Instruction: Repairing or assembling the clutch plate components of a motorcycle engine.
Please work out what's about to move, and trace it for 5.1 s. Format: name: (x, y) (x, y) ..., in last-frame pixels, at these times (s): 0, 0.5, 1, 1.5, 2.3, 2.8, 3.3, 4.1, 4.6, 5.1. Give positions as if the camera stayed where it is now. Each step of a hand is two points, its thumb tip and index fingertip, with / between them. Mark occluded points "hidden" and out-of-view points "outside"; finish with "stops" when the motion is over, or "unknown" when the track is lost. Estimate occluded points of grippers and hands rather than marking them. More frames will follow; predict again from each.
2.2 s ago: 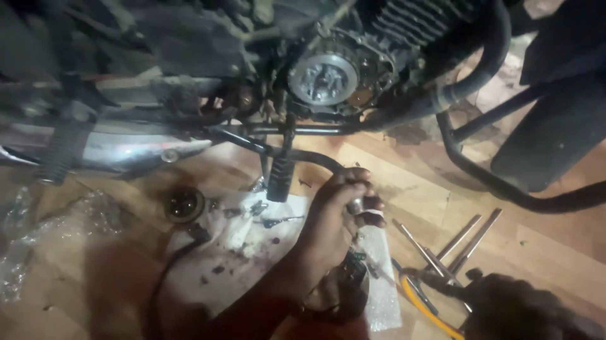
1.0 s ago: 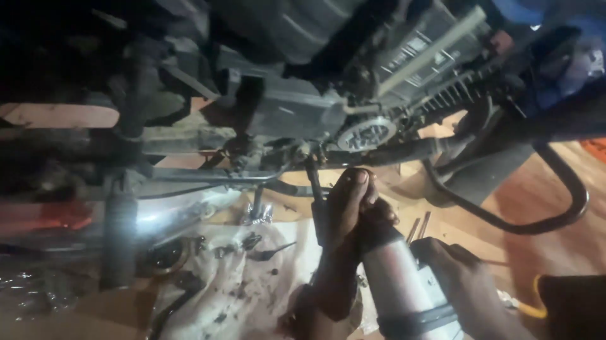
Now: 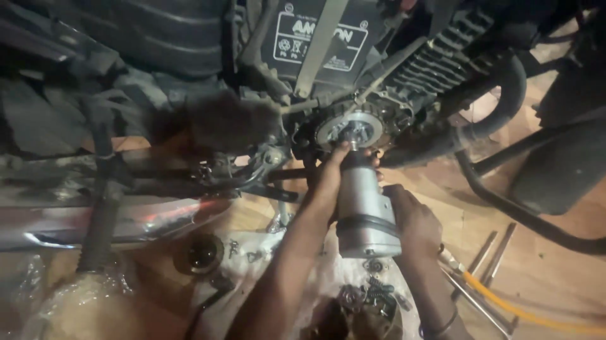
silver pneumatic impact wrench with orange hose: (365, 208) (360, 203) (367, 214) (367, 205) (370, 225) (362, 208) (369, 232) (369, 230) (361, 216) (360, 216)
small chrome socket: (353, 144) (349, 139) (354, 145) (359, 139) (355, 151) (354, 141) (354, 155) (358, 157) (355, 145) (354, 146)
left hand: (345, 142)/(367, 154) (328, 150)/(314, 135) (325, 137)/(327, 121) (338, 136)/(341, 121) (341, 129)/(343, 113) (353, 119)/(357, 101) (347, 124)/(356, 108) (348, 136)/(352, 115) (350, 120)/(352, 102) (350, 120)/(354, 106)
right hand: (385, 206)/(387, 196) (389, 200)/(382, 195) (391, 201)/(387, 195) (394, 204)/(391, 195) (399, 209)/(393, 203) (390, 205)/(386, 196) (389, 216)/(386, 207) (375, 220)/(378, 208) (377, 207)/(377, 201) (377, 209)/(377, 200)

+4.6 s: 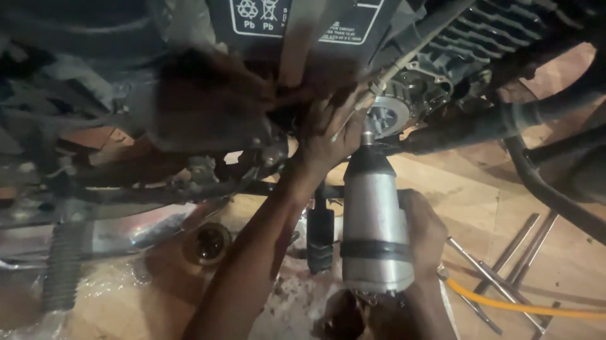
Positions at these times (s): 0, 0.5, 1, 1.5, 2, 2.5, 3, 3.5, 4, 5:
silver pneumatic impact wrench with orange hose: (374, 222) (373, 222) (370, 227) (367, 226) (371, 214) (373, 226) (371, 231) (360, 215) (368, 221) (371, 216)
left hand: (361, 105)/(363, 82) (361, 106)/(366, 87) (360, 101)/(362, 80) (359, 101)/(364, 77) (367, 96)/(362, 78) (365, 101)/(368, 78) (365, 102)/(366, 76) (357, 92)/(362, 70) (368, 98)/(371, 75) (373, 94)/(381, 71)

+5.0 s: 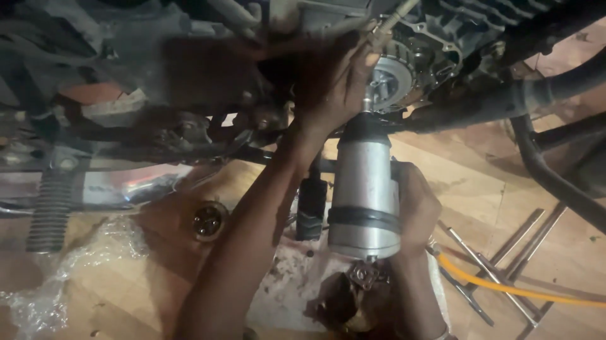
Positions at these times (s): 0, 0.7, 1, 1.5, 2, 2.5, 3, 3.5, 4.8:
silver pneumatic impact wrench with orange hose: (365, 187) (357, 189) (359, 188) (355, 186) (368, 201) (356, 188) (367, 182) (371, 194) (380, 210)
small chrome socket: (367, 102) (361, 103) (359, 103) (358, 102) (367, 110) (355, 112) (363, 102) (366, 108) (379, 119)
left hand: (370, 59)/(379, 36) (363, 57)/(369, 28) (362, 54)/(372, 31) (364, 58)/(369, 32) (367, 59)/(380, 29) (368, 57)/(371, 37) (371, 58)/(370, 32) (369, 71)/(365, 44) (378, 74)/(383, 53)
right hand: (385, 181)/(387, 171) (382, 181)/(385, 174) (379, 178)/(384, 169) (374, 175)/(380, 169) (384, 184)/(388, 179) (390, 178)/(387, 169) (387, 182)/(392, 169) (385, 180)/(385, 169) (404, 234)/(406, 230)

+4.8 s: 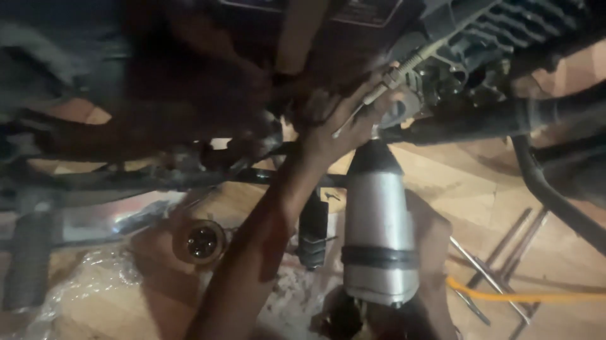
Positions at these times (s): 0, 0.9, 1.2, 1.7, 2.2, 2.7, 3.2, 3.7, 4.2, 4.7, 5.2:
silver pneumatic impact wrench with orange hose: (379, 223) (379, 225) (380, 240) (382, 213) (372, 190) (374, 195) (363, 198) (374, 201) (365, 217) (373, 207) (374, 200)
small chrome socket: (376, 132) (375, 130) (375, 141) (373, 124) (367, 111) (364, 113) (363, 114) (369, 115) (361, 130) (368, 122) (367, 117)
left hand: (382, 98)/(387, 79) (383, 89)/(378, 70) (384, 98)/(389, 75) (383, 85)/(375, 69) (375, 78)/(382, 62) (375, 76)/(377, 55) (378, 74)/(377, 54) (375, 75)/(373, 57) (368, 78)/(370, 59) (374, 77)/(372, 64) (374, 77)/(372, 62)
right hand: (403, 247)/(405, 243) (387, 187)/(390, 181) (385, 185)/(388, 179) (390, 199)/(393, 190) (385, 188)/(391, 179) (387, 191)/(393, 182) (378, 195)/(383, 184) (384, 194)/(389, 184) (377, 197)/(383, 188) (375, 199)/(381, 195) (381, 192)/(384, 183)

